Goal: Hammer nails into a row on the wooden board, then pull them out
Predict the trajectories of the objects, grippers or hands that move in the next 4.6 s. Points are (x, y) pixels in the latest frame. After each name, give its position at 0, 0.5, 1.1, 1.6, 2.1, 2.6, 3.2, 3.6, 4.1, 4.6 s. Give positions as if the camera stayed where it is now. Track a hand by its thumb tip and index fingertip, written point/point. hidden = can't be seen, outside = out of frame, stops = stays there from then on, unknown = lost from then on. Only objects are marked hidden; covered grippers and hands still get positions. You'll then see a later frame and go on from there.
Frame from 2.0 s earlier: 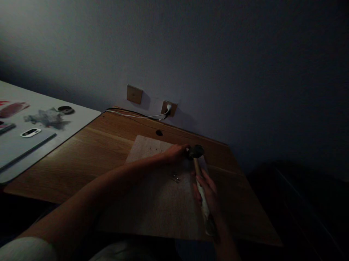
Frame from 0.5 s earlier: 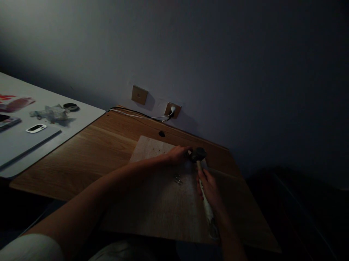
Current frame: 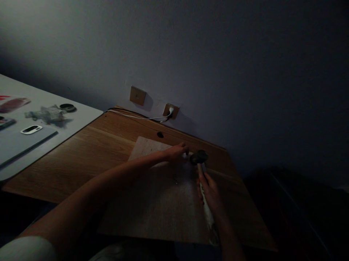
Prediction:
hammer with pale handle: (204, 194) (205, 195) (204, 194) (203, 193) (199, 190) (194, 188) (198, 190) (199, 190) (197, 190) (192, 187)
left hand: (184, 161)/(187, 155) (171, 178)/(174, 177) (173, 159)/(178, 163) (176, 155)/(180, 156) (176, 156)/(181, 156) (176, 156)/(184, 150) (176, 172)/(180, 172) (169, 153)/(173, 154) (169, 155)/(174, 155) (170, 155)/(177, 151)
right hand: (198, 171)/(197, 178) (200, 173)/(199, 181) (200, 173)/(198, 179) (199, 171)/(198, 180) (193, 169)/(193, 177) (188, 168)/(188, 176) (195, 170)/(194, 179) (195, 170)/(194, 178) (192, 171)/(191, 179) (186, 166)/(187, 175)

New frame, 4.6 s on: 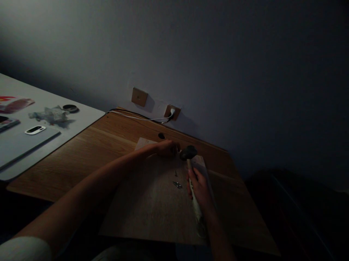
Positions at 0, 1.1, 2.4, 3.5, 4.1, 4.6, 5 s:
hammer with pale handle: (193, 188) (191, 187) (192, 187) (187, 178) (185, 182) stops
left hand: (171, 156)/(178, 152) (168, 159)/(173, 156) (165, 153)/(171, 153) (166, 155)/(173, 150) stops
right hand: (188, 168)/(188, 176) (186, 167)/(186, 176) (191, 168)/(188, 173) (182, 161)/(181, 169) (182, 164)/(179, 172) (179, 166)/(178, 173) (178, 165)/(178, 174)

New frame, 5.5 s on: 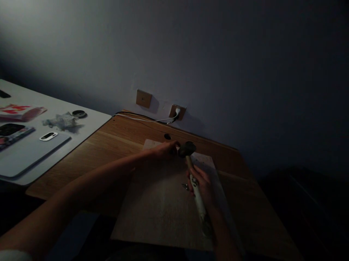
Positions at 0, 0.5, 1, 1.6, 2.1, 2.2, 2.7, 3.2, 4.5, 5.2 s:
hammer with pale handle: (195, 184) (202, 182) (201, 182) (197, 183) (187, 184) (188, 184) (187, 184) (187, 184) (200, 182) (198, 182)
small metal nail: hidden hidden (182, 160) (172, 151) (171, 149) (171, 149) (171, 149) (172, 149) (172, 155) (172, 155)
left hand: (173, 157)/(179, 148) (184, 186)/(190, 186) (175, 166)/(179, 169) (167, 155)/(172, 155) (169, 155)/(175, 146) (168, 155)/(175, 147) (169, 156)/(174, 147) (168, 155)/(175, 147) (187, 193)/(187, 193) (170, 154)/(173, 155)
right hand: (190, 168)/(188, 174) (199, 165)/(195, 166) (199, 165)/(195, 170) (194, 165)/(191, 171) (183, 167)/(181, 174) (183, 167)/(181, 174) (182, 168)/(181, 175) (182, 168)/(181, 175) (199, 164)/(193, 164) (196, 165)/(192, 167)

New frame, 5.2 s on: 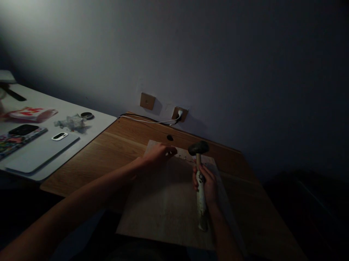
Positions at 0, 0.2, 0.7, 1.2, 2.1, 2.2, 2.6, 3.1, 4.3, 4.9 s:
hammer with pale handle: (200, 182) (200, 182) (193, 183) (184, 180) (182, 182) (183, 181) (196, 178) (198, 179) (179, 179) (176, 181)
small metal nail: hidden hidden hidden hidden hidden hidden hidden (176, 159) (162, 147) (161, 148)
left hand: (172, 155)/(176, 156) (166, 153)/(170, 152) (165, 154)/(170, 153) (165, 154)/(172, 147) (165, 153)/(171, 145) (165, 153)/(171, 145) (173, 162)/(179, 156) (172, 162)/(176, 164) (160, 152)/(166, 147) (161, 152)/(166, 146)
right hand: (198, 165)/(195, 168) (197, 165)/(194, 171) (189, 164)/(186, 170) (180, 164)/(179, 171) (177, 165)/(177, 173) (177, 165)/(177, 173) (195, 161)/(191, 165) (198, 162)/(194, 165) (175, 161)/(173, 169) (171, 164)/(170, 171)

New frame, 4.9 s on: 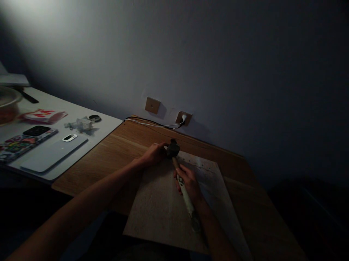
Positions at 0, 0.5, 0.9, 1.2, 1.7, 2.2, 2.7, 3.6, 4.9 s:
hammer with pale handle: (182, 184) (184, 184) (207, 207) (210, 215) (192, 201) (182, 198) stops
pale wooden board: (181, 194) (181, 194) (181, 194) (181, 194) (181, 194) (184, 196) (231, 207) (216, 203) (174, 195)
left hand: (165, 155)/(170, 149) (165, 156)/(170, 151) (166, 149)/(169, 151) (162, 152)/(168, 150) (159, 155)/(163, 149) (160, 179)/(160, 172) (214, 211)/(210, 193) (189, 199)/(191, 193) (167, 143)/(162, 147)
right hand: (176, 167)/(175, 174) (177, 168)/(175, 171) (200, 188)/(203, 173) (213, 199)/(204, 202) (194, 197)/(191, 190) (215, 211)/(212, 201) (267, 226)/(260, 218) (265, 233)/(264, 224) (211, 157)/(204, 162)

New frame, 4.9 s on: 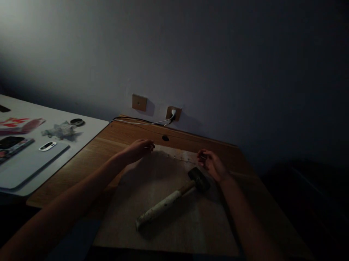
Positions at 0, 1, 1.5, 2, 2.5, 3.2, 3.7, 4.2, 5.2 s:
left hand: (155, 141)/(152, 146) (162, 146)/(159, 151) (162, 155)/(162, 156) (165, 142)/(160, 149) (166, 156)/(168, 158) (165, 141)/(163, 144) (164, 143)/(167, 150) unknown
right hand: (202, 151)/(196, 157) (183, 153)/(187, 157) (185, 146)/(185, 150) (175, 157)/(177, 158) (185, 148)/(186, 151) (176, 163)/(176, 161) (171, 157)/(170, 158) (163, 149)/(156, 147) (186, 185)/(184, 180)

